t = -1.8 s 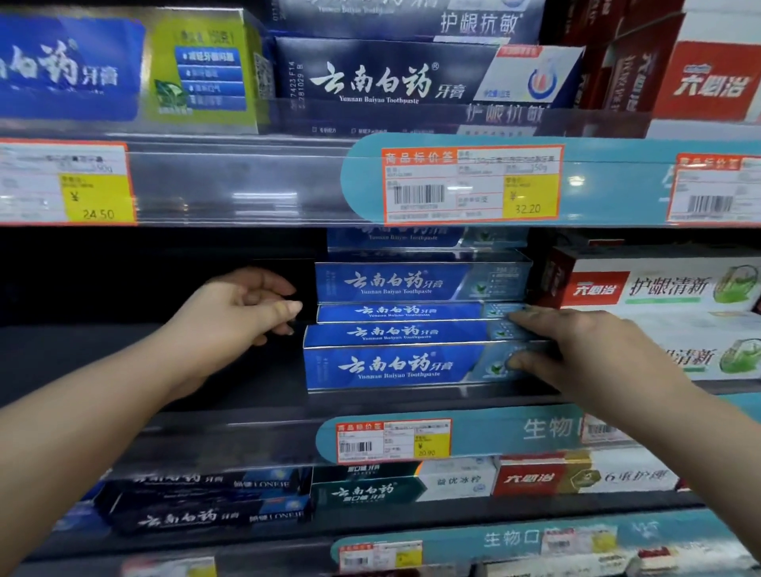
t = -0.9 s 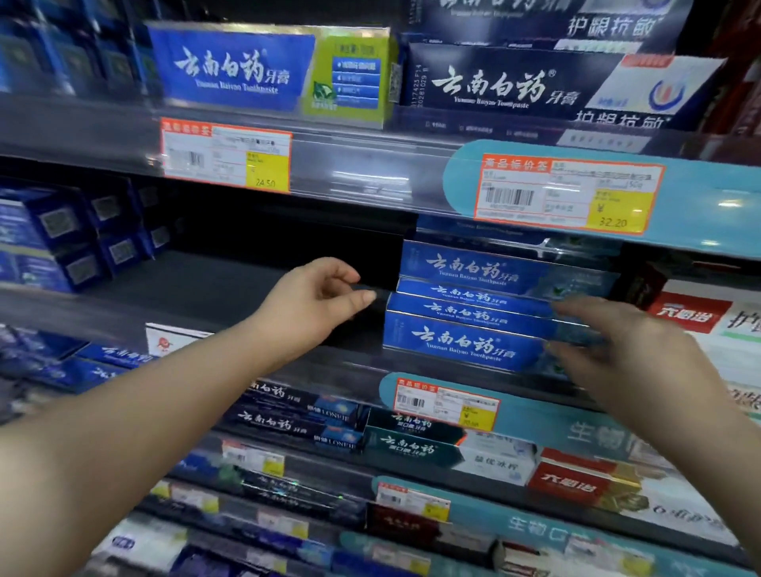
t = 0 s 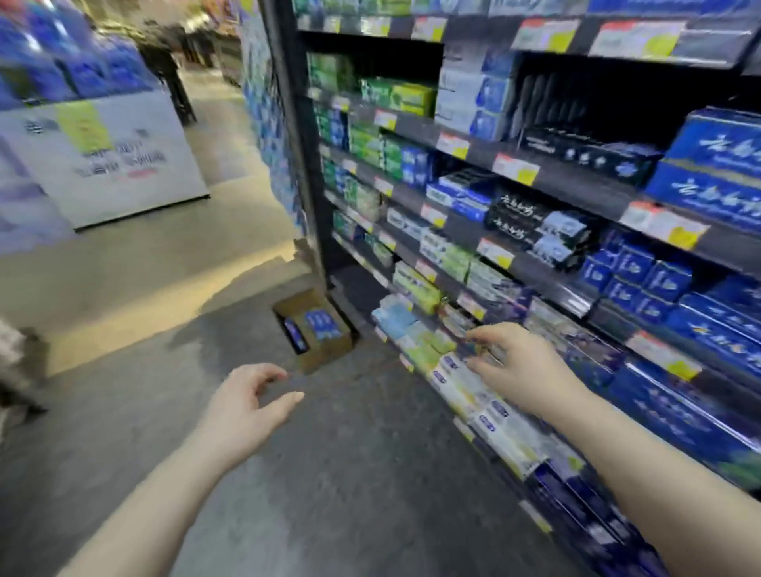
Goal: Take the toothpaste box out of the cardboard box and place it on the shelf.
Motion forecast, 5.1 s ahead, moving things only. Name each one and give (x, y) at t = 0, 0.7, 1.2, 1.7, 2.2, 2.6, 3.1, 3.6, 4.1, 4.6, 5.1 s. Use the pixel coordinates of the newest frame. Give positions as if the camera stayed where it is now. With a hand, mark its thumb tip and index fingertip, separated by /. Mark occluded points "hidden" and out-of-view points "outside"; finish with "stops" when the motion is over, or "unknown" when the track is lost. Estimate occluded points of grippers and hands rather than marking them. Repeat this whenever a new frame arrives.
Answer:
blue toothpaste box: (315, 325) (315, 325) (315, 325) (315, 325) (315, 325) (315, 325) (315, 325) (312, 329) (308, 329) (310, 320) (281, 241)
blue toothpaste box: (322, 322) (322, 322) (322, 322) (322, 322) (322, 322) (322, 322) (322, 322) (322, 322) (321, 324) (311, 313) (288, 235)
left hand: (299, 392)/(290, 376) (213, 276)/(205, 268) (175, 257)/(175, 253) (232, 237)/(239, 235) (273, 262)/(281, 260) (289, 289)/(298, 285) (299, 312)/(311, 307) (306, 312)/(315, 308) (310, 320)/(322, 315) (303, 308)/(312, 306) (279, 237)/(285, 229)
right hand: (463, 351)/(458, 326) (300, 253)/(307, 240) (265, 249)/(278, 244) (285, 264)/(297, 265) (298, 274)/(309, 275) (306, 309)/(315, 310) (313, 332)/(325, 330) (313, 340)/(323, 336) (306, 340)/(315, 335) (304, 332)/(314, 328) (275, 248)/(284, 249)

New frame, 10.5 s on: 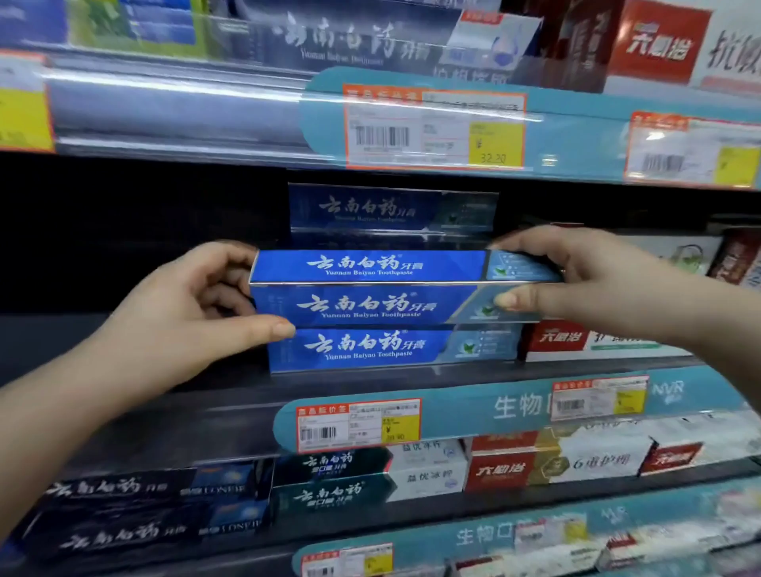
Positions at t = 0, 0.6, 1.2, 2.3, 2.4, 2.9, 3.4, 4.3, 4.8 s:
left hand: (299, 346)/(289, 273) (312, 322)/(286, 279) (301, 320)/(302, 316) unknown
right hand: (488, 305)/(473, 260) (490, 290)/(481, 252) (501, 314)/(489, 260) unknown

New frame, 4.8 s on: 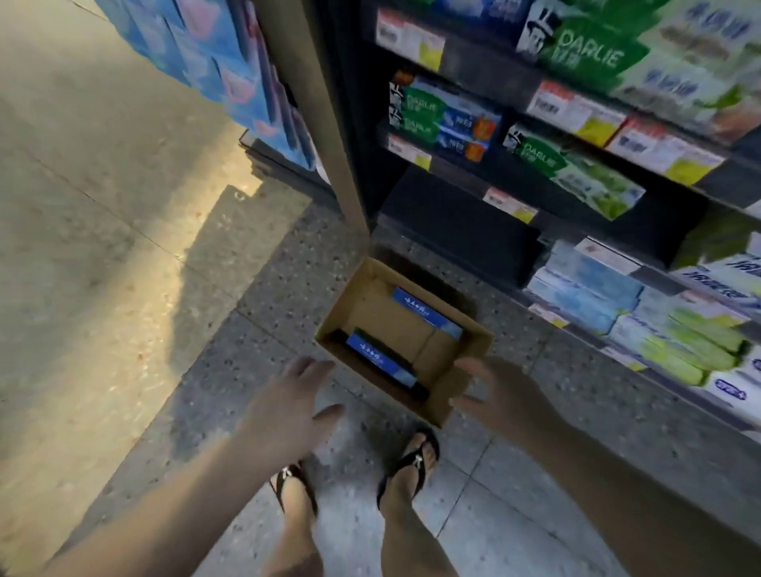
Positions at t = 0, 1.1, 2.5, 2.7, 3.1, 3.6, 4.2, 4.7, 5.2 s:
blue toothpaste box: (380, 360) (379, 360) (405, 392) (414, 440) hidden hidden hidden hidden hidden
blue toothpaste box: (427, 313) (427, 313) (410, 320) (436, 324) hidden hidden hidden hidden hidden
left hand: (349, 398)/(338, 350) (369, 336)/(375, 309) (368, 316)/(378, 296) (369, 323)/(389, 292) unknown
right hand: (447, 397)/(453, 357) (397, 379)/(404, 356) (444, 428)/(441, 393) (483, 524)/(484, 450) unknown

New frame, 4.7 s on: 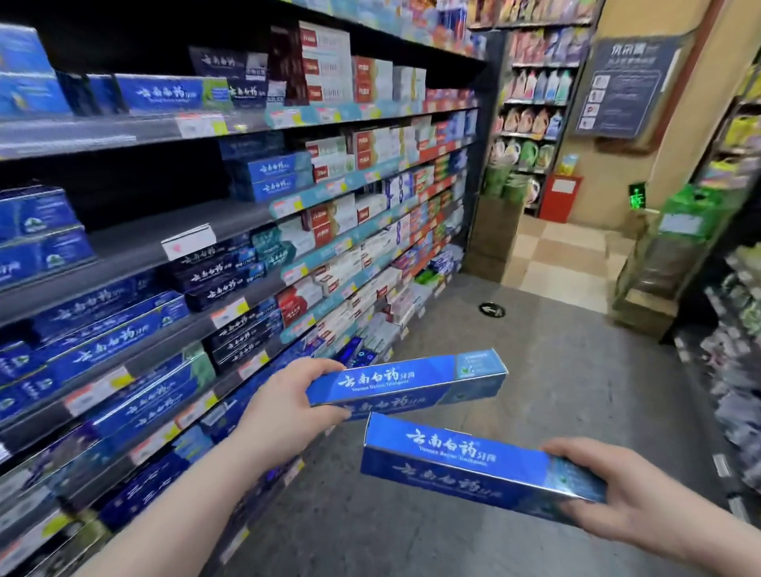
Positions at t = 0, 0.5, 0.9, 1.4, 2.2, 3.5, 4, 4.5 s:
blue toothpaste box: (480, 469) hidden hidden hidden (300, 170) stops
blue toothpaste box: (407, 383) hidden hidden hidden (275, 146) hidden hidden (289, 138)

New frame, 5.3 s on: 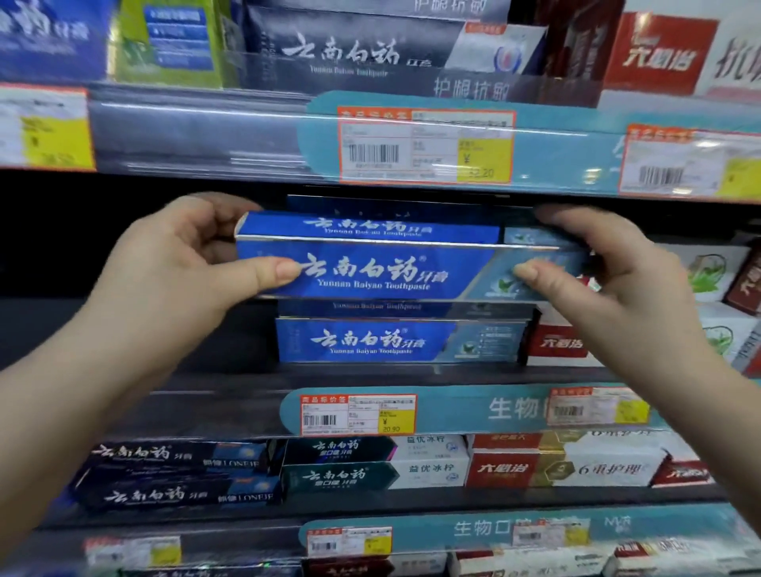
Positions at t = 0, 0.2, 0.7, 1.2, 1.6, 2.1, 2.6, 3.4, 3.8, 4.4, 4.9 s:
blue toothpaste box: (407, 257) (409, 245) (408, 238) (406, 237) (406, 237) (406, 237) (406, 237) (406, 237) (402, 240) (409, 239) (410, 239)
left hand: (293, 269)/(273, 213) (321, 236)/(298, 186) (314, 239)/(305, 237) (311, 273)/(310, 266) (313, 306)/(316, 309) (312, 306)/(313, 303) (312, 320)/(306, 306) (309, 313)/(313, 313) (307, 266)/(313, 245) (298, 262)/(308, 248) (301, 273)/(313, 281)
right hand: (509, 265)/(525, 209) (502, 244)/(545, 193) (503, 259)/(534, 216) (515, 282)/(526, 259) (529, 339)/(536, 281) (509, 347)/(506, 304) (510, 349)/(502, 317) (516, 345)/(507, 352) (514, 280)/(519, 253) (514, 265)/(512, 271) (515, 265)/(511, 256)

